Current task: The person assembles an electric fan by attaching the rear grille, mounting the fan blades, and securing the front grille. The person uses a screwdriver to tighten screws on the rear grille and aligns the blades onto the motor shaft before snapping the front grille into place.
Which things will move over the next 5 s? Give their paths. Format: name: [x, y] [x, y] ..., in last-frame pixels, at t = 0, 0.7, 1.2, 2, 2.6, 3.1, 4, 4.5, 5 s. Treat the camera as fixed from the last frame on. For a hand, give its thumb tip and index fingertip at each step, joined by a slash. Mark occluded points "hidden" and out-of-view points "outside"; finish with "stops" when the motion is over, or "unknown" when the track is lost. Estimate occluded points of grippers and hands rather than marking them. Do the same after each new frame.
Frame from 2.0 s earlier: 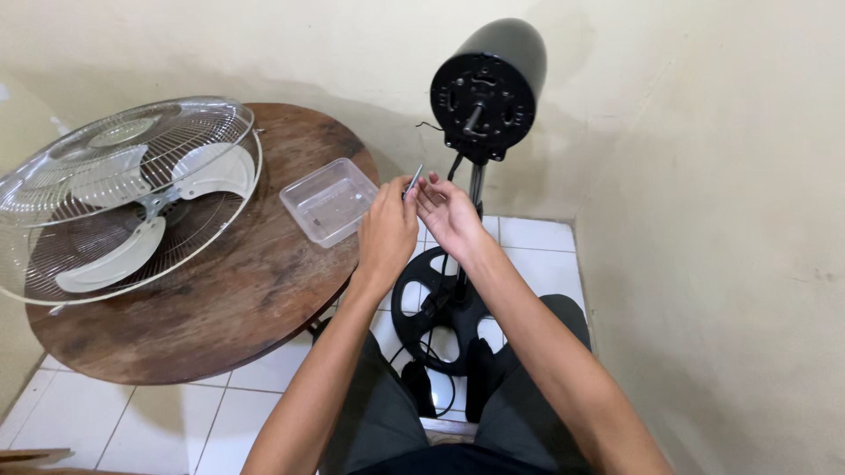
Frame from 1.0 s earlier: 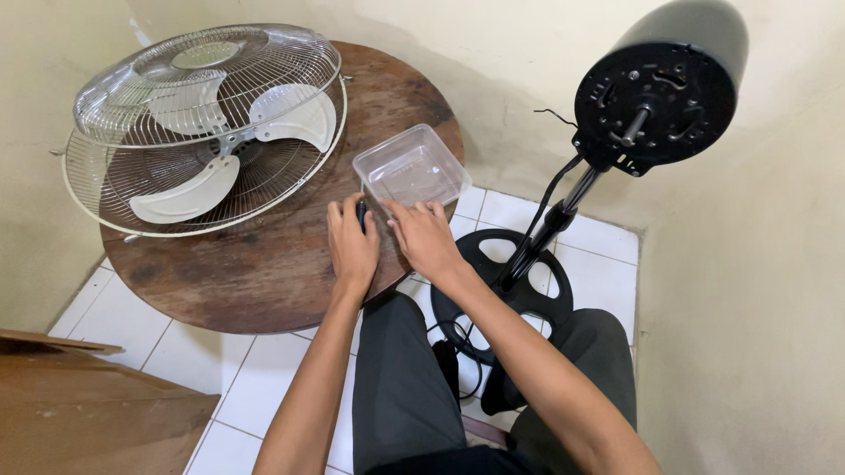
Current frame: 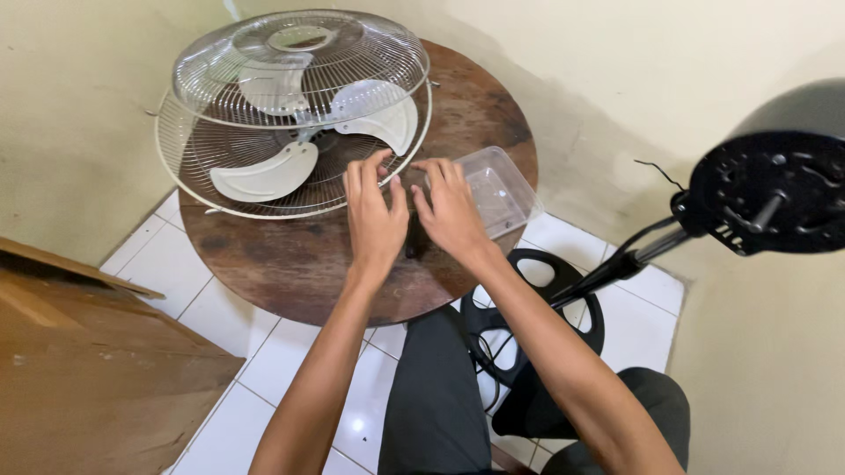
black-handled screwdriver: [412, 235] [412, 235] [412, 235] [243, 234] [344, 228] [460, 196] stops
black-rimmed rear wire grille: [301, 57] [299, 59] [295, 61] [284, 58] [284, 58] [284, 58] [284, 58] [293, 50] [294, 18]
left hand: [396, 182]/[387, 155] [263, 108]/[252, 119] [274, 125]/[282, 138] [259, 236]/[245, 224] [352, 230]/[346, 217] [451, 202]/[453, 189] [304, 116]/[258, 111] [265, 98]/[250, 103] [307, 65]/[283, 44]
right hand: [415, 190]/[416, 165] [352, 146]/[332, 87] [351, 146]/[334, 95] [303, 235]/[269, 206] [366, 228]/[341, 209] [496, 205]/[484, 175] [376, 141]/[356, 99] [353, 134]/[343, 84] [372, 109]/[370, 59]

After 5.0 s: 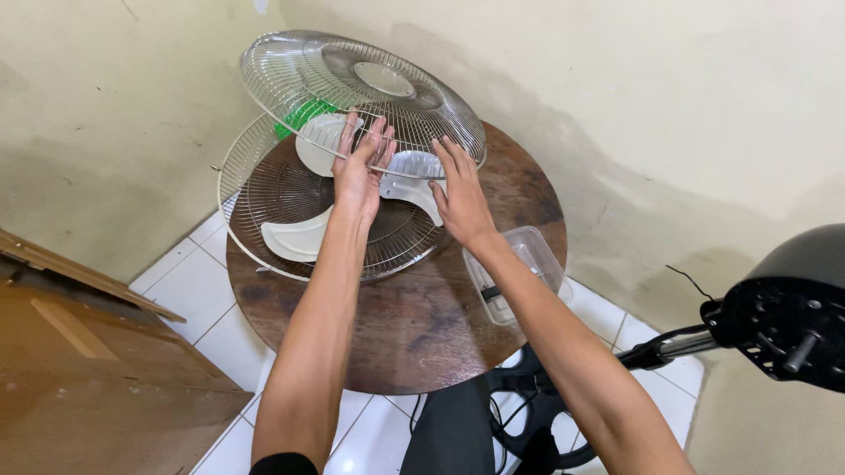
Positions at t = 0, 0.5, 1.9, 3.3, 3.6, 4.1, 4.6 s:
black-handled screwdriver: [498, 290] [498, 290] [498, 290] [498, 290] [498, 290] [498, 290] [521, 273]
black-rimmed rear wire grille: [370, 98] [448, 83] outside [822, 351] stops
left hand: [373, 137]/[352, 113] [448, 79]/[430, 45] outside outside [725, 286]/[767, 276] [528, 271]/[534, 257] [521, 284]/[518, 264]
right hand: [429, 184]/[435, 140] [556, 176]/[541, 125] outside outside [681, 390]/[691, 377] [547, 313]/[546, 297] [536, 280]/[534, 279]

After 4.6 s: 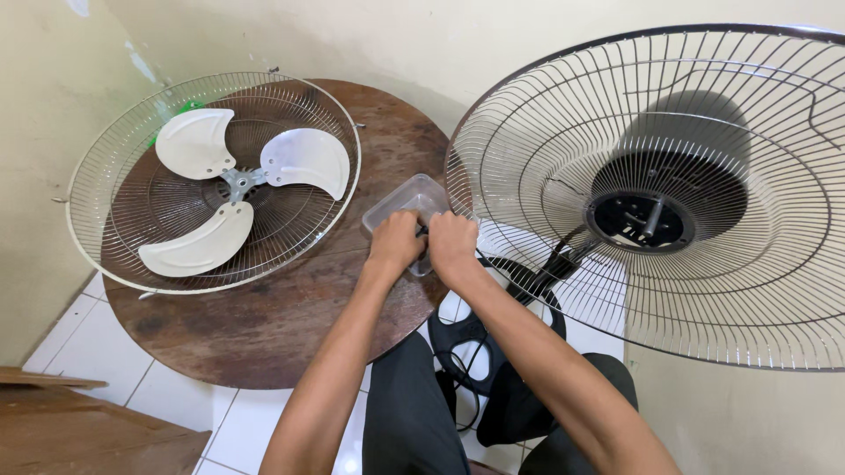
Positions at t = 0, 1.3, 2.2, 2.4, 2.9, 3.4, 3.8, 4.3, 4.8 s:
black-handled screwdriver: [422, 230] [553, 265] [685, 349] [689, 351] [639, 302] [635, 270] [634, 256] [713, 265] [710, 265]
small metal screw: hidden [583, 257] [719, 306] [719, 307] [669, 256] [660, 224] [673, 225] [761, 234] [751, 232]
left hand: [425, 239]/[418, 221] [553, 272]/[554, 261] [692, 355]/[728, 334] [696, 362]/[733, 340] [645, 311]/[673, 278] [632, 281]/[654, 243] [632, 268]/[649, 230] [706, 281]/[732, 242] [701, 280]/[724, 243]
right hand: [441, 232]/[440, 233] [599, 267]/[588, 250] [727, 324]/[736, 292] [726, 325]/[727, 294] [688, 268]/[676, 241] [675, 241]/[662, 213] [712, 262]/[748, 239] outside outside

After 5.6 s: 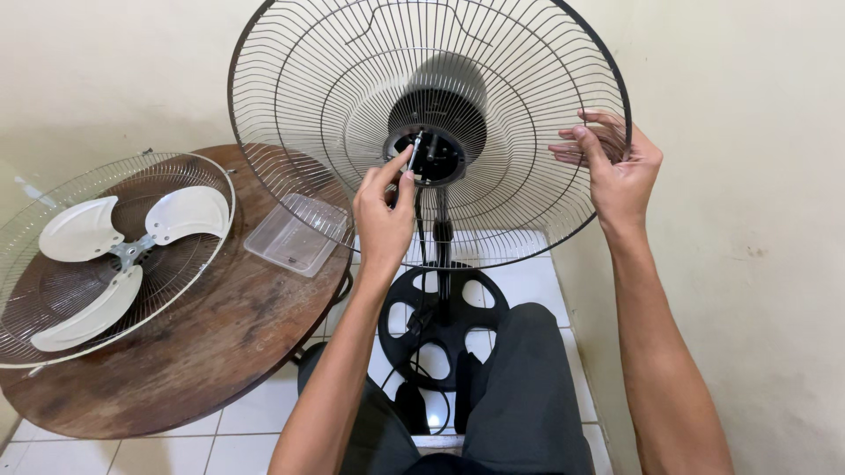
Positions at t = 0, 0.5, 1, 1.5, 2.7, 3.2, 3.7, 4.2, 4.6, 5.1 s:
black-handled screwdriver: [408, 165] [409, 162] [418, 139] [418, 140] [420, 138] [419, 131] [417, 132] [418, 132] [415, 129] [410, 132]
black-rimmed rear wire grille: [426, 153] [426, 150] [436, 130] [437, 132] [437, 139] [435, 135] stops
small metal screw: [421, 133] [419, 133] [431, 108] [433, 110] hidden hidden hidden hidden hidden hidden
left hand: [407, 175]/[407, 147] [412, 165]/[408, 141] [428, 140]/[419, 122] [427, 139]/[419, 122] [423, 144]/[421, 125] [424, 135]/[424, 107] [423, 139]/[410, 94] [420, 144]/[413, 102] [410, 124]/[400, 98] [404, 123]/[393, 100]
right hand: [581, 126]/[581, 113] [577, 126]/[578, 112] [595, 113]/[597, 101] [592, 113]/[593, 101] [589, 119]/[592, 104] [590, 115]/[593, 100] stops

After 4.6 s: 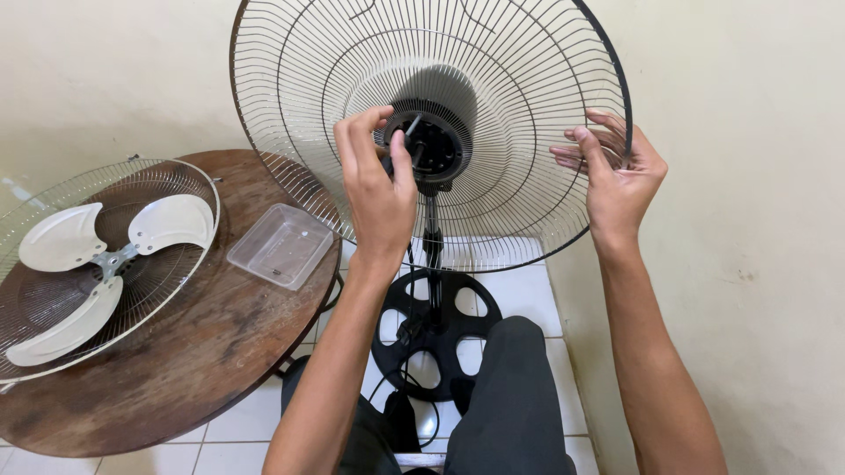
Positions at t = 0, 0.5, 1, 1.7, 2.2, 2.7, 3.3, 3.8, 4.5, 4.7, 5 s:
left hand: [398, 135]/[387, 108] [392, 133]/[381, 110] [400, 146]/[387, 126] [393, 143]/[386, 118] [382, 135]/[368, 117] [400, 153]/[388, 124] [403, 148]/[389, 118] [395, 144]/[384, 119] [401, 144]/[392, 130] stops
right hand: [582, 128]/[586, 114] [580, 125]/[586, 110] [580, 122]/[587, 106] [576, 120]/[583, 102] [579, 120]/[587, 104] [575, 126]/[586, 110] [572, 126]/[582, 109] [575, 123]/[585, 105] [575, 133]/[589, 111] [568, 158]/[589, 124] [551, 174]/[548, 166]

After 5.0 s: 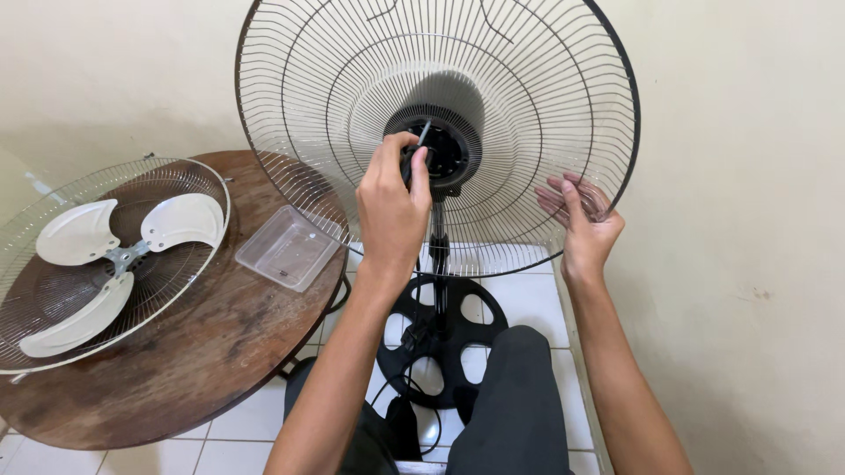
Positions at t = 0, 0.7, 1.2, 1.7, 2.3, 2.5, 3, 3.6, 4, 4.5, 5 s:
black-handled screwdriver: [419, 145] [413, 151] [416, 143] [419, 137] [423, 135] [419, 139] [404, 150] [404, 155] [409, 151] [411, 163] [408, 153]
black-rimmed rear wire grille: [436, 149] [436, 150] [439, 147] [436, 148] [439, 145] [436, 149] [427, 149] [425, 154] [428, 150] [431, 166] [433, 157]
left hand: [421, 149]/[412, 137] [417, 165]/[410, 145] [413, 148]/[411, 125] [413, 142]/[391, 117] [430, 145]/[415, 125] [425, 147]/[416, 137] [406, 164]/[401, 149] [406, 168]/[401, 151] [410, 165]/[406, 147] [413, 173]/[403, 154] [407, 161]/[402, 144]
right hand: [568, 184]/[565, 176] [576, 176]/[577, 171] [577, 175]/[578, 169] [576, 176]/[575, 169] [581, 178]/[582, 171] [581, 177]/[583, 168] [568, 44]/[595, 47] [571, 59]/[571, 64] [581, 82]/[581, 74] [577, 181]/[576, 163] [571, 186]/[570, 180]

